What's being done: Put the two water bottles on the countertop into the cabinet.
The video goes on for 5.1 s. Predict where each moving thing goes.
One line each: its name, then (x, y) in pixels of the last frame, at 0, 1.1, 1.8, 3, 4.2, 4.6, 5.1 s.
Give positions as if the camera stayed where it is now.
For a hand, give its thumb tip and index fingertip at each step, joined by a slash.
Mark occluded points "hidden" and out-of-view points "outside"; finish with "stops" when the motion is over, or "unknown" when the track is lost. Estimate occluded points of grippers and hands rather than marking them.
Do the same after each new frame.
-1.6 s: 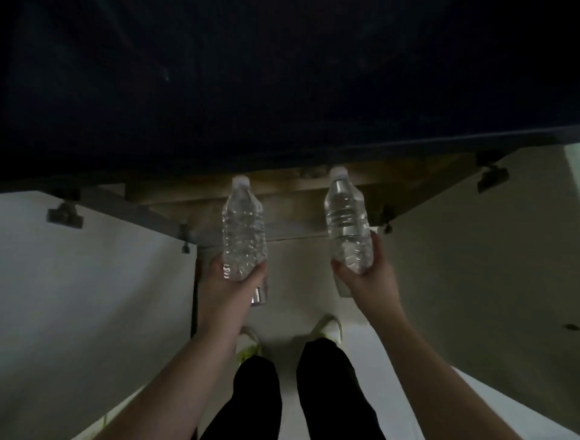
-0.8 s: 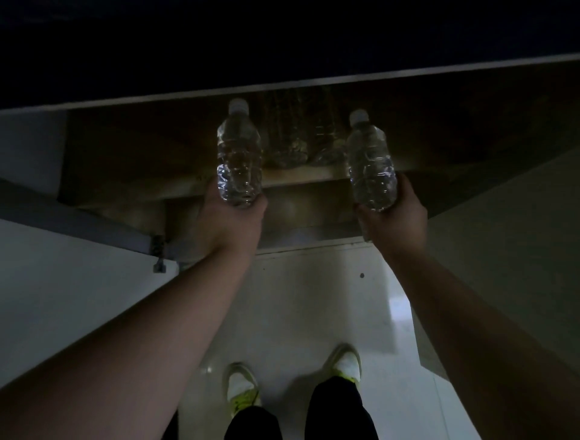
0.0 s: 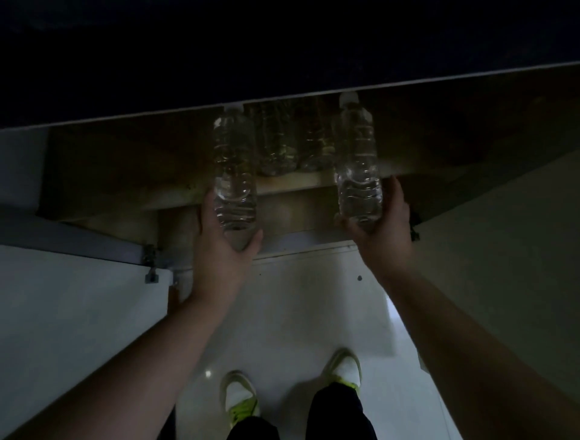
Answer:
clear water bottle with white cap: (235, 172) (236, 144) (233, 145) hidden hidden hidden hidden
clear water bottle with white cap: (357, 163) (350, 130) (353, 132) hidden hidden hidden hidden
left hand: (264, 231)/(219, 190) (240, 169)/(215, 146) (234, 167)/(207, 142) unknown
right hand: (342, 219)/(391, 175) (340, 160)/(362, 145) (342, 170)/(361, 152) unknown

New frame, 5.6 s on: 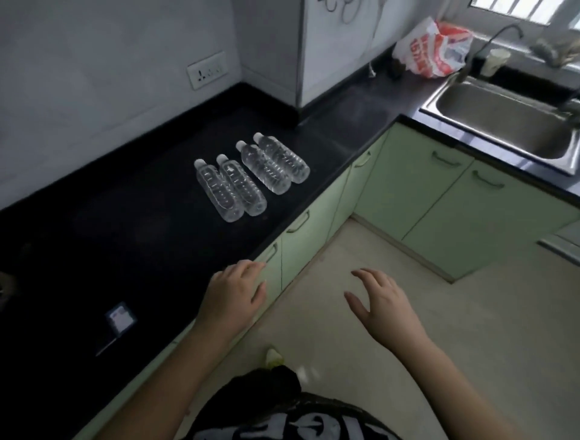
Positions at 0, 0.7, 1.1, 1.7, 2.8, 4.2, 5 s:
clear water bottle with white cap: (265, 168) (265, 168) (265, 168) (255, 159) (251, 264) hidden hidden
clear water bottle with white cap: (283, 158) (283, 158) (283, 158) (275, 147) (258, 197) hidden hidden
left hand: (265, 282)/(262, 268) (268, 177)/(259, 162) (289, 173)/(256, 156) (280, 164)/(242, 157) (280, 254)/(247, 264) unknown
right hand: (346, 292)/(354, 270) (295, 175)/(299, 160) (290, 169)/(294, 148) (289, 155)/(287, 136) (278, 204)/(260, 193) unknown

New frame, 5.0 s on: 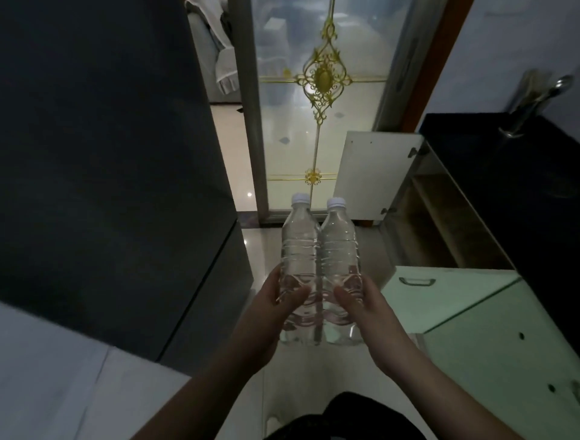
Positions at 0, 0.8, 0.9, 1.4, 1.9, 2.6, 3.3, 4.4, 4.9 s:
clear water bottle with white cap: (300, 270) (360, 141) (372, 136) (395, 123) (402, 126) (413, 173) (434, 193) (446, 203) (452, 205)
clear water bottle with white cap: (341, 272) (384, 151) (394, 147) (410, 139) (411, 141) (425, 190) (438, 215) (455, 206) (457, 207)
left hand: (310, 290)/(304, 265) (361, 162)/(362, 148) (372, 155)/(372, 143) (390, 132)/(395, 133) (391, 136)/(401, 135) (402, 179)/(407, 174) (424, 201)/(431, 193) (434, 212)/(445, 201) (442, 211)/(451, 202)
right hand: (335, 288)/(334, 272) (372, 162)/(384, 151) (381, 157)/(395, 146) (394, 142)/(408, 141) (394, 143)/(412, 142) (408, 189)/(423, 194) (422, 216)/(439, 219) (445, 207)/(456, 210) (443, 207)/(464, 211)

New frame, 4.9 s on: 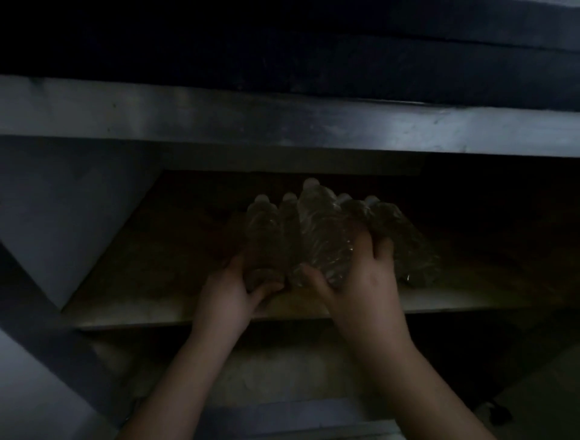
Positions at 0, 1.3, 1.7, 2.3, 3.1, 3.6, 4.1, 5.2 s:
left hand: (280, 279)/(249, 244) (272, 279)/(251, 254) (358, 418)/(307, 336) unknown
right hand: (302, 271)/(349, 221) (334, 282)/(345, 250) (479, 368)/(454, 347) unknown

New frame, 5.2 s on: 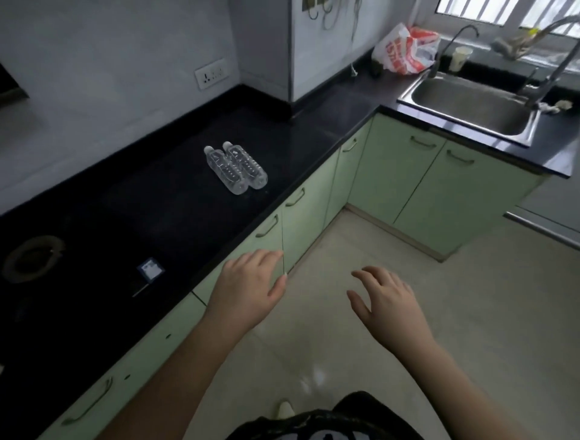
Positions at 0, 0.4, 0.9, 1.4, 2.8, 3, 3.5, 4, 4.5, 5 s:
clear water bottle with white cap: (227, 171) (227, 171) (227, 171) (223, 166) (215, 164) (211, 166) (214, 238) outside outside hidden
clear water bottle with white cap: (246, 166) (246, 166) (246, 166) (242, 162) (245, 146) (233, 147) (209, 194) (235, 374) outside outside
left hand: (283, 274)/(279, 255) (283, 198)/(273, 190) (247, 178)/(235, 171) (238, 173)/(221, 162) (231, 151)/(219, 156) (235, 148)/(217, 160) (241, 202)/(216, 234) (324, 414)/outside outside unknown
right hand: (351, 295)/(357, 279) (331, 201)/(331, 189) (274, 166)/(272, 158) (248, 176)/(253, 157) (260, 138)/(254, 146) (259, 143)/(241, 148) (243, 187)/(218, 178) (296, 354)/(240, 345) outside outside

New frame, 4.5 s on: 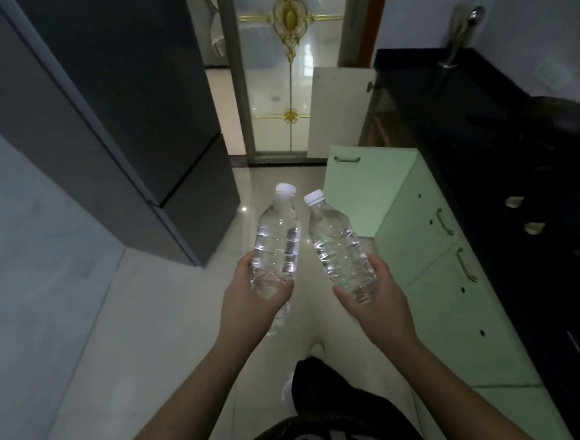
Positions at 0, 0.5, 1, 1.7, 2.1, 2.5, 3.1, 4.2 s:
clear water bottle with white cap: (276, 245) (258, 140) (233, 93) (261, 43) (300, 27) (327, 35) (345, 57) (388, 128)
clear water bottle with white cap: (342, 249) (307, 151) (275, 106) (290, 54) (322, 44) (342, 52) (348, 68) (389, 137)
left hand: (289, 284)/(269, 257) (266, 179)/(251, 160) (245, 126)/(235, 118) (265, 69)/(264, 63) (299, 55)/(300, 45) (320, 56)/(324, 52) (336, 67)/(341, 74) (375, 141)/(386, 131)
right hand: (334, 289)/(358, 257) (303, 183)/(320, 166) (272, 131)/(287, 119) (283, 77)/(296, 68) (313, 60)/(328, 58) (329, 65)/(343, 69) (336, 76)/(345, 85) (375, 147)/(390, 144)

